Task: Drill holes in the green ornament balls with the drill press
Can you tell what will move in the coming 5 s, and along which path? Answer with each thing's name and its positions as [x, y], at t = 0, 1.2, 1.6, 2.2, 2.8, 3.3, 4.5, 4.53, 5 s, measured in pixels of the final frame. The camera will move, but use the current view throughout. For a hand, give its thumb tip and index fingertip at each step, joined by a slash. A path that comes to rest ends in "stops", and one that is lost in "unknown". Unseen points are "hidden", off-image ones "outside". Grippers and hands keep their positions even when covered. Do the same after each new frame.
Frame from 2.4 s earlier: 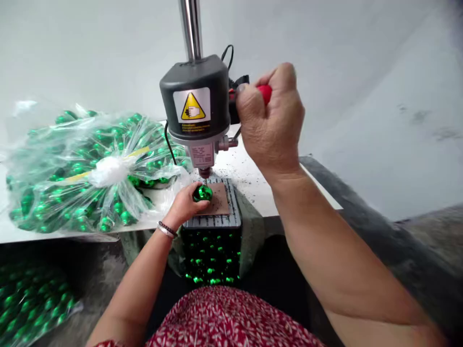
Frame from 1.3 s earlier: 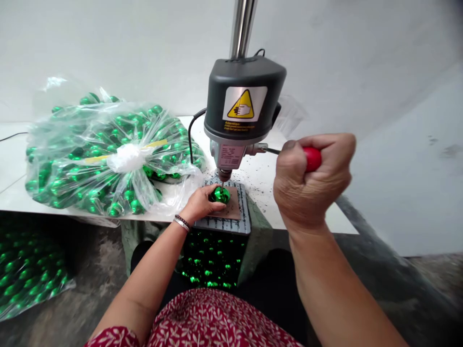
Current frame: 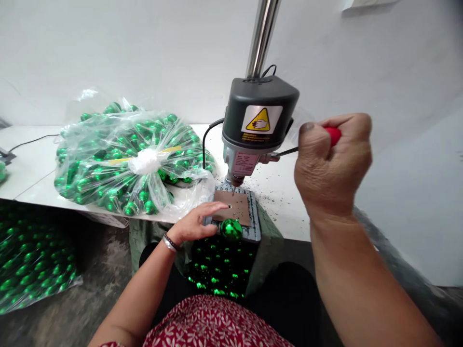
drill press lever with red knob: [331, 137] [331, 140] [328, 140] [326, 141] [330, 142] [325, 168] [332, 135] stops
shiny green ornament ball: hidden [218, 204] [222, 201] [222, 199] [230, 202] [231, 202] [230, 213] [230, 216] hidden
left hand: [214, 228]/[226, 209] [221, 213]/[219, 195] [223, 210]/[224, 191] [224, 207]/[219, 191] [233, 211]/[232, 194] [233, 212]/[233, 193] [220, 226]/[234, 208] [217, 224]/[231, 208] [181, 195]/[182, 183]
right hand: [309, 126]/[312, 134] [311, 126]/[314, 134] [311, 125]/[307, 135] [314, 124]/[304, 135] [310, 127]/[310, 136] [304, 155]/[307, 161] [307, 124]/[314, 132] stops

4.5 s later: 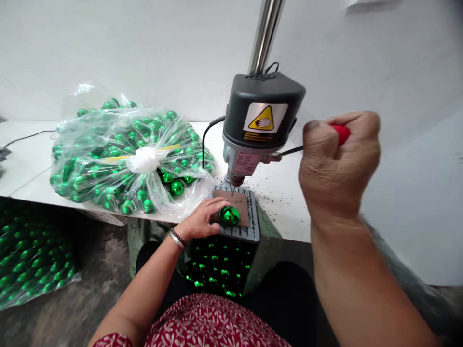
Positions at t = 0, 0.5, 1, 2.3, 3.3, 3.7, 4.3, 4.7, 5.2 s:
drill press lever with red knob: [339, 135] [341, 136] [339, 138] [334, 156] [311, 193] [337, 137] [340, 125] stops
shiny green ornament ball: [177, 188] [179, 186] [213, 196] [235, 202] [231, 202] [230, 202] hidden hidden hidden
shiny green ornament ball: hidden hidden [177, 184] [177, 184] [177, 184] [177, 184] [174, 183] [188, 188] [223, 198]
left hand: [216, 224]/[230, 207] [180, 194]/[181, 182] [209, 194]/[211, 188] [231, 211]/[230, 191] [232, 212]/[230, 193] [233, 213]/[231, 195] [179, 188]/[183, 179] [191, 198]/[188, 183] [226, 204]/[218, 191]
right hand: [311, 124]/[318, 132] [314, 124]/[318, 134] [313, 127]/[317, 134] [311, 142]/[318, 149] [292, 183]/[295, 186] [314, 127]/[316, 139] [313, 116]/[320, 124] stops

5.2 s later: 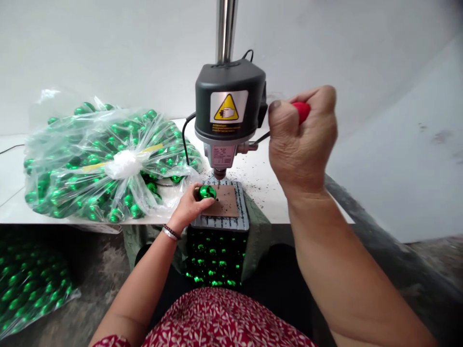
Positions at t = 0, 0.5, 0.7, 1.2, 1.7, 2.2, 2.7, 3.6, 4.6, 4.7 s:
drill press lever with red knob: [300, 112] [298, 106] [296, 99] [300, 102] [301, 131] [292, 162] [279, 188] [301, 102] [298, 101] [297, 100]
shiny green ornament ball: [207, 194] [213, 191] [216, 192] [218, 196] [218, 196] [219, 196] [218, 196] hidden hidden hidden
shiny green ornament ball: [152, 188] [152, 188] [152, 188] [152, 188] [152, 188] [152, 188] [152, 188] hidden [207, 200] [210, 196]
left hand: [214, 199]/[205, 187] [218, 197]/[209, 186] [219, 200]/[212, 187] [220, 205]/[216, 189] [221, 205]/[216, 188] [221, 205]/[217, 189] [222, 206]/[217, 190] [170, 188]/[175, 179] [216, 208]/[207, 193] [216, 203]/[210, 191]
right hand: [275, 99]/[283, 111] [270, 95]/[290, 106] [270, 91]/[291, 100] [274, 93]/[292, 104] [279, 120]/[286, 129] [276, 150]/[278, 155] [265, 175]/[268, 178] [276, 93]/[280, 108] [273, 89]/[284, 105] [271, 90]/[286, 104]

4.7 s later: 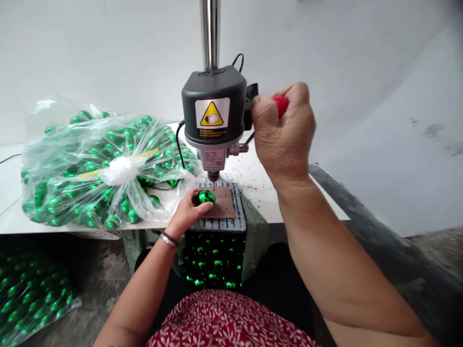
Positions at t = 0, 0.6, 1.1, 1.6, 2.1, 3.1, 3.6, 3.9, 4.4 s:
drill press lever with red knob: [279, 105] [279, 105] [279, 106] [283, 126] [277, 160] [278, 104] [280, 98] stops
shiny green ornament ball: [205, 199] [206, 192] [212, 196] [215, 197] [215, 198] [214, 198] [221, 229] hidden hidden
left hand: [212, 206]/[206, 193] [212, 197]/[207, 185] [217, 205]/[214, 190] [219, 207]/[217, 191] [219, 207]/[215, 189] [221, 207]/[217, 195] [190, 214]/[195, 198] [154, 204]/[154, 200] [173, 188]/[170, 178]
right hand: [255, 97]/[269, 109] [251, 97]/[272, 107] [252, 98]/[273, 108] [261, 114]/[269, 126] [260, 148]/[265, 155] [259, 99]/[267, 115] [259, 88]/[268, 108] [258, 87]/[268, 107] [256, 84]/[265, 107]

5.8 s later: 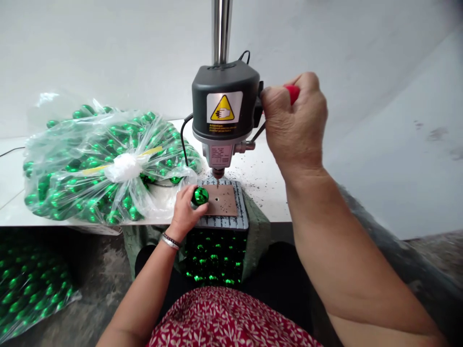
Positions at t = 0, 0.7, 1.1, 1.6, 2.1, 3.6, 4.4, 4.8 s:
drill press lever with red knob: [291, 93] [291, 94] [290, 93] [289, 94] [294, 126] [290, 102] stops
shiny green ornament ball: [200, 197] [207, 194] [211, 190] [215, 194] [218, 195] [216, 198] hidden hidden
left hand: [204, 204]/[198, 186] [209, 195]/[205, 185] [215, 194]/[209, 183] [219, 201]/[214, 186] [221, 204]/[216, 188] [220, 207]/[216, 192] [174, 184]/[176, 177] [177, 181]/[170, 175]
right hand: [269, 84]/[279, 102] [268, 86]/[282, 101] [267, 87]/[283, 100] [266, 88]/[283, 100] [265, 118]/[280, 127] [269, 98]/[276, 112] [270, 95]/[278, 109] [270, 96]/[278, 108]

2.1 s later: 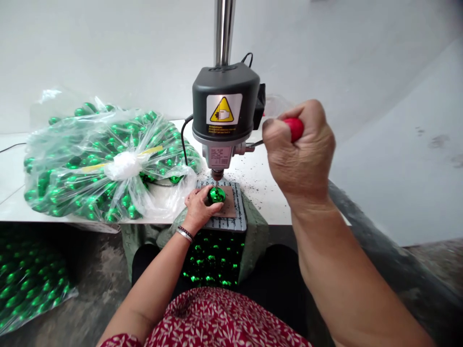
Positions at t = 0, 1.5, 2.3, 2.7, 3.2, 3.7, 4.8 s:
drill press lever with red knob: [293, 128] [290, 104] [293, 105] [292, 104] [291, 106] [291, 106] [293, 127]
shiny green ornament ball: hidden hidden hidden [172, 177] [170, 189] [200, 192] [216, 196]
left hand: [219, 204]/[215, 188] [219, 208]/[214, 193] [173, 183]/[176, 177] [176, 180]/[169, 174] [174, 194]/[168, 182] [205, 194]/[202, 185] [219, 205]/[216, 187]
right hand: [265, 120]/[279, 129] [270, 100]/[276, 115] [270, 97]/[278, 111] [270, 98]/[278, 110] [267, 98]/[277, 111] [264, 98]/[276, 109] [267, 117]/[278, 126]

